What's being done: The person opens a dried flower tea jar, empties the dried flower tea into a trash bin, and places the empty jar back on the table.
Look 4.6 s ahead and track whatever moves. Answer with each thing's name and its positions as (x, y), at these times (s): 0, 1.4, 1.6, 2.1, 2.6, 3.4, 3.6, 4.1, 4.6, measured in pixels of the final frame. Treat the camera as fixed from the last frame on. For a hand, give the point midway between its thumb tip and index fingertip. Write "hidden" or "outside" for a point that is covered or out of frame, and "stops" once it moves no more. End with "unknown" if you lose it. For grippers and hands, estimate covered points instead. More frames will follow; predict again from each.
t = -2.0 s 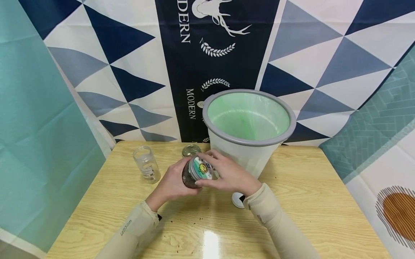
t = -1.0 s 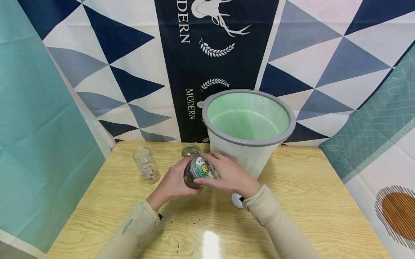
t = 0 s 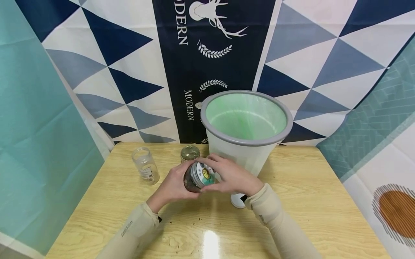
white lid with colorful label: (204, 174) (207, 177) (206, 175) (207, 177) (206, 178) (206, 177) (210, 175) (216, 176) (217, 190)
left hand: (207, 177) (208, 180) (208, 179) (209, 180) (208, 181) (206, 180) (205, 180) (201, 176) (199, 173)
right hand: (205, 174) (206, 176) (206, 174) (206, 177) (205, 177) (206, 178) (211, 174) (219, 177) (220, 190)

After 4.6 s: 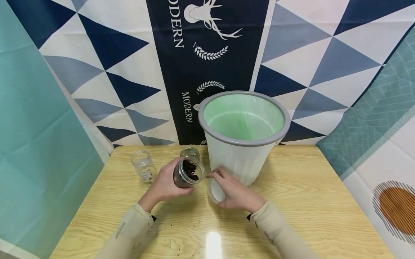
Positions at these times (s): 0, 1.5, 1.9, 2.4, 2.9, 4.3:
clear wide plastic tea jar: (188, 173) (188, 173) (186, 170) (179, 154) (179, 148) (209, 77)
white lid with colorful label: (216, 191) (213, 204) stops
left hand: (198, 174) (198, 174) (196, 170) (190, 155) (190, 149) (217, 76)
right hand: (219, 190) (217, 203) (214, 195) (254, 147) (257, 143) (256, 141)

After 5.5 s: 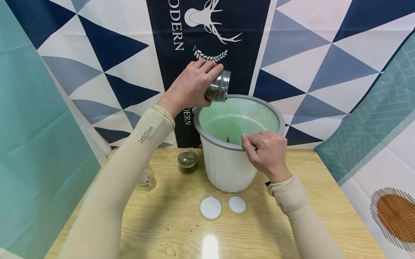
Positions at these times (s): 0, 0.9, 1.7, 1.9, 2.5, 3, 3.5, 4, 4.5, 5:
clear wide plastic tea jar: (215, 86) (217, 85) (220, 86) (220, 87) (221, 85) (222, 86) (222, 86) (223, 88) (222, 90) (203, 96)
left hand: (224, 84) (224, 83) (228, 76) (229, 75) (229, 73) (229, 75) (230, 74) (231, 75) (230, 77) (210, 96)
right hand: (256, 145) (256, 145) (256, 144) (255, 145) (255, 145) (255, 145) (256, 145) (256, 146) (256, 145) (251, 128)

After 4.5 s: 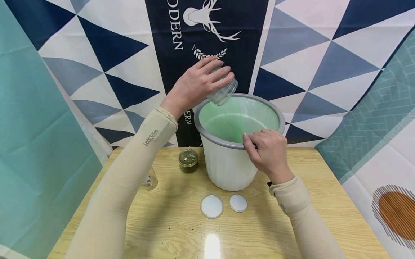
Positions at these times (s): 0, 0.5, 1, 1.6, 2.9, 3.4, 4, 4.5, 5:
clear wide plastic tea jar: (221, 89) (202, 95) (185, 135) (184, 154) (161, 190) (158, 192) (156, 192) stops
left hand: (229, 76) (209, 94) (196, 135) (193, 155) (170, 192) (165, 191) (157, 189) (183, 170) (193, 155)
right hand: (256, 143) (250, 126) (215, 141) (193, 153) (170, 187) (168, 187) (172, 185) (185, 170) (188, 166)

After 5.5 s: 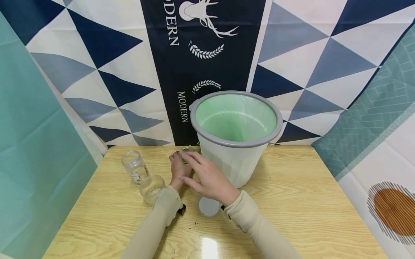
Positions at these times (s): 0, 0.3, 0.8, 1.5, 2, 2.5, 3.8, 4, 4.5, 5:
short glass jar of dried flower tea: (186, 160) (184, 156) (168, 151) (185, 172) (191, 178) (194, 183) (194, 188) stops
gold metal lid: (186, 153) (184, 149) (169, 143) (192, 167) (200, 173) (204, 179) (206, 185) (207, 183) (207, 185) (208, 186)
left hand: (192, 156) (190, 151) (179, 142) (200, 167) (207, 178) (210, 183) (212, 186) stops
right hand: (186, 165) (188, 164) (192, 160) (193, 162) (199, 169) (203, 174) (206, 183) (207, 180) (207, 182) (207, 185)

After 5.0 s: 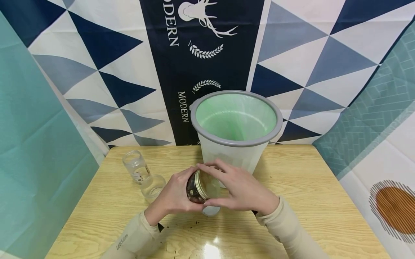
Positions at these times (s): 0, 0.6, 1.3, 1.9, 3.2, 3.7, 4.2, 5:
gold metal lid: (207, 185) (208, 186) (208, 184) (208, 184) (209, 184) (210, 184) (219, 184) (271, 183)
right hand: (207, 184) (207, 184) (207, 182) (207, 182) (208, 185) (209, 186) (220, 185) (272, 181)

